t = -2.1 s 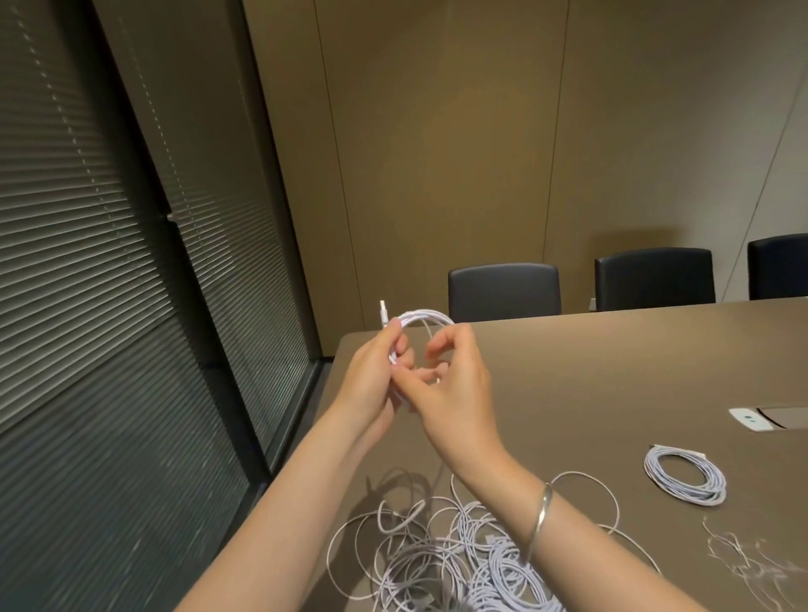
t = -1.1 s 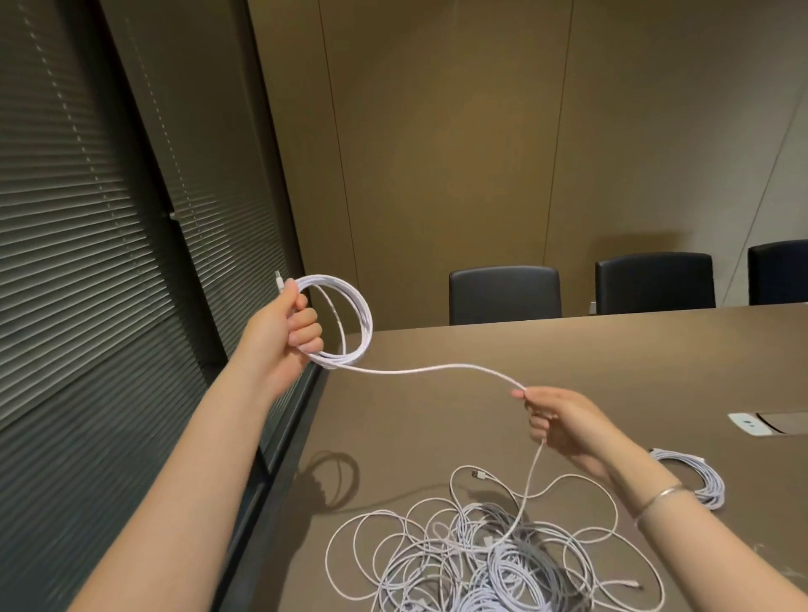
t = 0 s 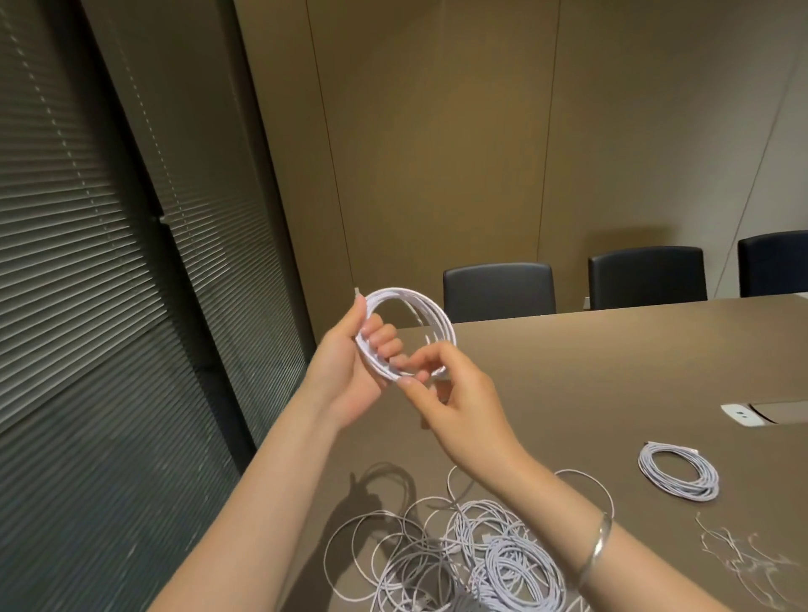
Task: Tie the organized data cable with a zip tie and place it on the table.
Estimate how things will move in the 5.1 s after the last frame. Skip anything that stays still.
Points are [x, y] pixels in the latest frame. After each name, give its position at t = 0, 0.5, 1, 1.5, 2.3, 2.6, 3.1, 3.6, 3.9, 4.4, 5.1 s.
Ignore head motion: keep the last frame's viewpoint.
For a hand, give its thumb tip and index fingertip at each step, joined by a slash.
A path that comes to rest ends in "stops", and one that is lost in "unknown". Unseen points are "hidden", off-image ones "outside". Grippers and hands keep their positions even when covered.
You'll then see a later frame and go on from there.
white coiled data cable: [407, 334] [338, 304] [290, 308] [397, 374] [394, 332] [348, 320] [307, 325] [391, 375] [418, 349] [366, 312] [344, 341]
left hand: [364, 293]/[362, 335] [293, 265]/[290, 296] [250, 256]/[248, 292] [386, 323]/[369, 353] [348, 286]/[350, 325] [308, 277]/[306, 309] [269, 277]/[268, 310] [386, 324]/[375, 354] [395, 309]/[400, 351] [319, 267]/[331, 300] [329, 280]/[319, 317]
right hand: [402, 377]/[409, 372] [452, 425]/[483, 448] [519, 391]/[514, 401] [434, 339]/[419, 312] [392, 426]/[398, 409] [434, 457]/[448, 477] [508, 404]/[516, 415] [423, 353]/[410, 334] [388, 372]/[370, 354] [396, 445]/[401, 446] [505, 396]/[503, 398]

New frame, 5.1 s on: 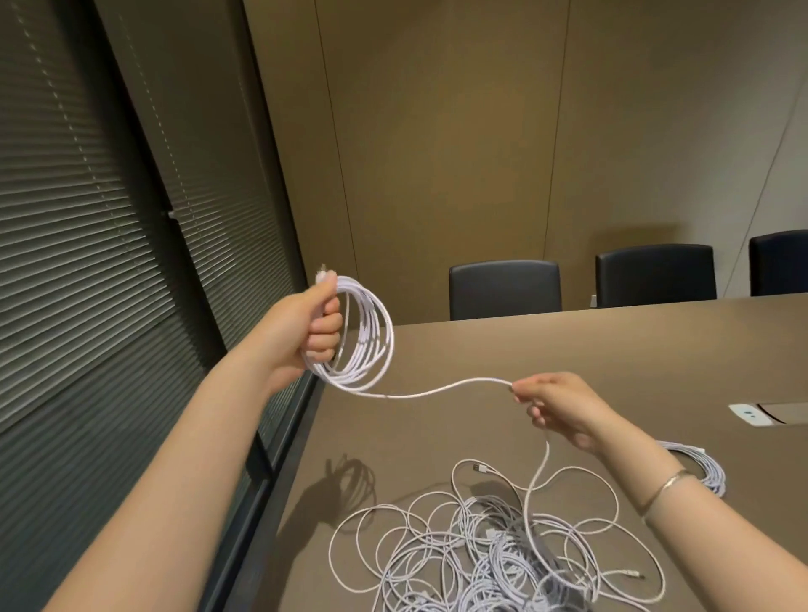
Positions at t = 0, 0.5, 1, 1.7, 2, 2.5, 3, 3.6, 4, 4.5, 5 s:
white coiled data cable: [351, 334] [413, 369] [416, 336] [311, 289] [356, 329] [405, 357] [412, 363] [414, 357] [423, 373] [429, 368] [385, 326]
left hand: [337, 274]/[327, 310] [415, 304]/[431, 351] [378, 287]/[387, 319] [263, 242]/[270, 270] [334, 273]/[329, 303] [383, 300]/[380, 337] [376, 306]/[380, 341] [398, 309]/[411, 342] [394, 310]/[375, 357] [390, 308]/[401, 350] [348, 273]/[349, 310]
right hand: [511, 391]/[509, 393] [405, 373]/[398, 340] [408, 389]/[417, 380] [504, 438]/[527, 462] [507, 378]/[494, 379] [425, 381]/[406, 373] [432, 368]/[448, 368] [446, 348]/[426, 335] [425, 369]/[418, 350] [433, 352]/[430, 351] [434, 467]/[456, 488]

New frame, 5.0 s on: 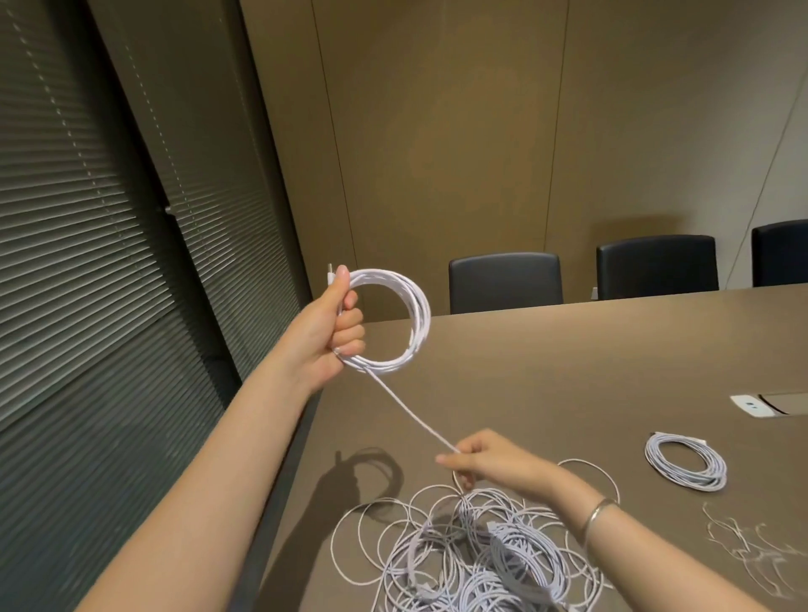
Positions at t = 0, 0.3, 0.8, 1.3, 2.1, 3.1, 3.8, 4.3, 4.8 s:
white coiled data cable: [384, 321] [315, 307] [340, 334] [389, 343] [420, 374] [366, 330] [380, 332] [376, 334] [353, 325]
left hand: [345, 267]/[347, 305] [268, 259]/[274, 295] [314, 282]/[305, 317] [362, 295]/[377, 330] [395, 300]/[394, 349] [315, 286]/[318, 320] [333, 281]/[333, 318] [327, 283]/[328, 317] [300, 277]/[303, 310]
right hand: [434, 462]/[457, 482] [501, 412]/[527, 429] [503, 345]/[514, 340] [384, 354]/[377, 359] [445, 310]/[439, 329] [463, 403]/[450, 408] [446, 444]/[430, 389] [448, 500]/[445, 472] [482, 489]/[502, 474]

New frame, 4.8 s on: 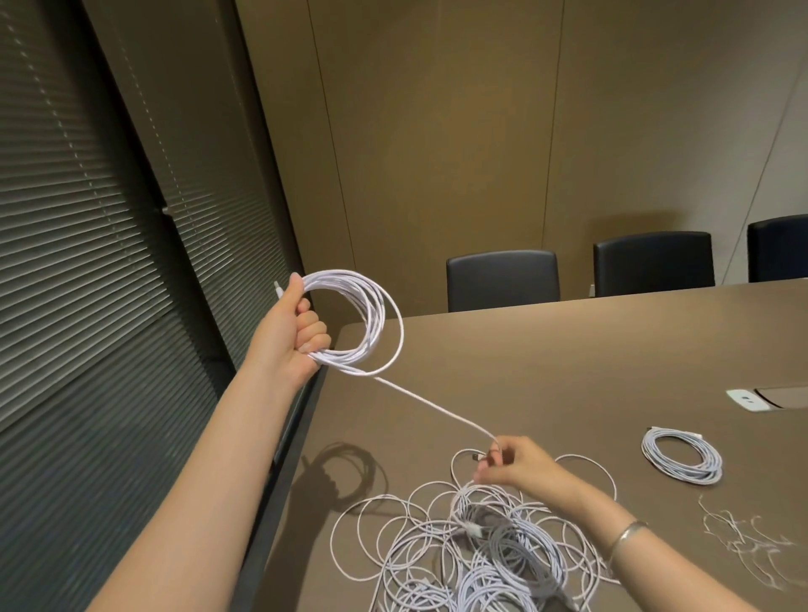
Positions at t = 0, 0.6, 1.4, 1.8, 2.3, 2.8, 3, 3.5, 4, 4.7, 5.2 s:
white coiled data cable: [350, 322] [339, 343] [368, 358] [348, 352] [382, 377] [439, 417] [432, 398] [444, 416] [468, 439] [469, 488] [495, 442]
left hand: [297, 275]/[299, 308] [309, 290]/[295, 322] [336, 307]/[335, 332] [307, 314]/[313, 315] [372, 314]/[354, 348] [427, 337]/[415, 370] [395, 321]/[389, 370] [420, 343]/[421, 390] [455, 383]/[440, 416] [492, 419]/[469, 442] [492, 394]/[479, 418]
right hand: [479, 484]/[498, 468] [525, 403]/[520, 411] [464, 310]/[454, 299] [515, 312]/[501, 290] [425, 342]/[411, 343] [410, 370]/[410, 341] [446, 355]/[458, 304] [454, 385]/[443, 373] [463, 370]/[480, 412] [459, 432]/[471, 437] [516, 421]/[546, 436]

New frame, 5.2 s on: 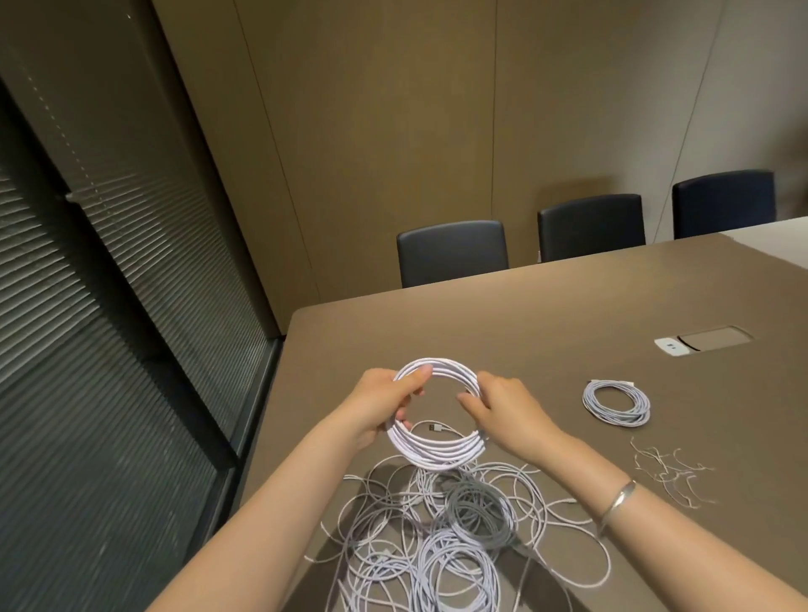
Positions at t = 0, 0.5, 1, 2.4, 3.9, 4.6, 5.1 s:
white coiled data cable: [437, 414] [542, 450] [655, 489] [649, 529] [663, 512] [688, 424] [738, 367]
white twist tie: hidden hidden hidden [656, 465] [647, 480] [675, 378] [731, 307]
left hand: [432, 367]/[421, 392] [527, 387]/[522, 423] [634, 428]/[630, 462] [614, 475]/[621, 514] [636, 470]/[641, 482] [650, 389]/[665, 394] [705, 315]/[710, 313]
right hand: [457, 391]/[485, 402] [557, 430]/[585, 444] [690, 449]/[679, 473] [666, 476]/[667, 482] [649, 487]/[645, 485] [677, 388]/[674, 382] [727, 321]/[732, 310]

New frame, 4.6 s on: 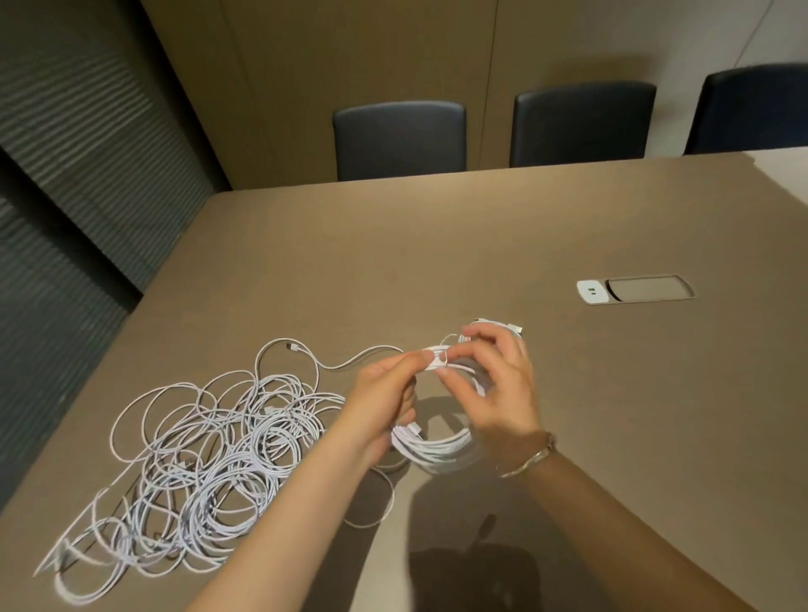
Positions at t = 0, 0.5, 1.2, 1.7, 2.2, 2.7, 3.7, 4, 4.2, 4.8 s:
white coiled data cable: [441, 410] [417, 375] [349, 308] hidden hidden hidden hidden hidden hidden [465, 185]
white twist tie: [444, 353] [428, 286] [334, 110] [369, 80] hidden hidden hidden hidden hidden outside
left hand: [432, 359]/[435, 369] [411, 290]/[429, 287] [369, 222]/[377, 151] unknown
right hand: [441, 366]/[442, 358] [423, 305]/[420, 292] [335, 152]/outside unknown

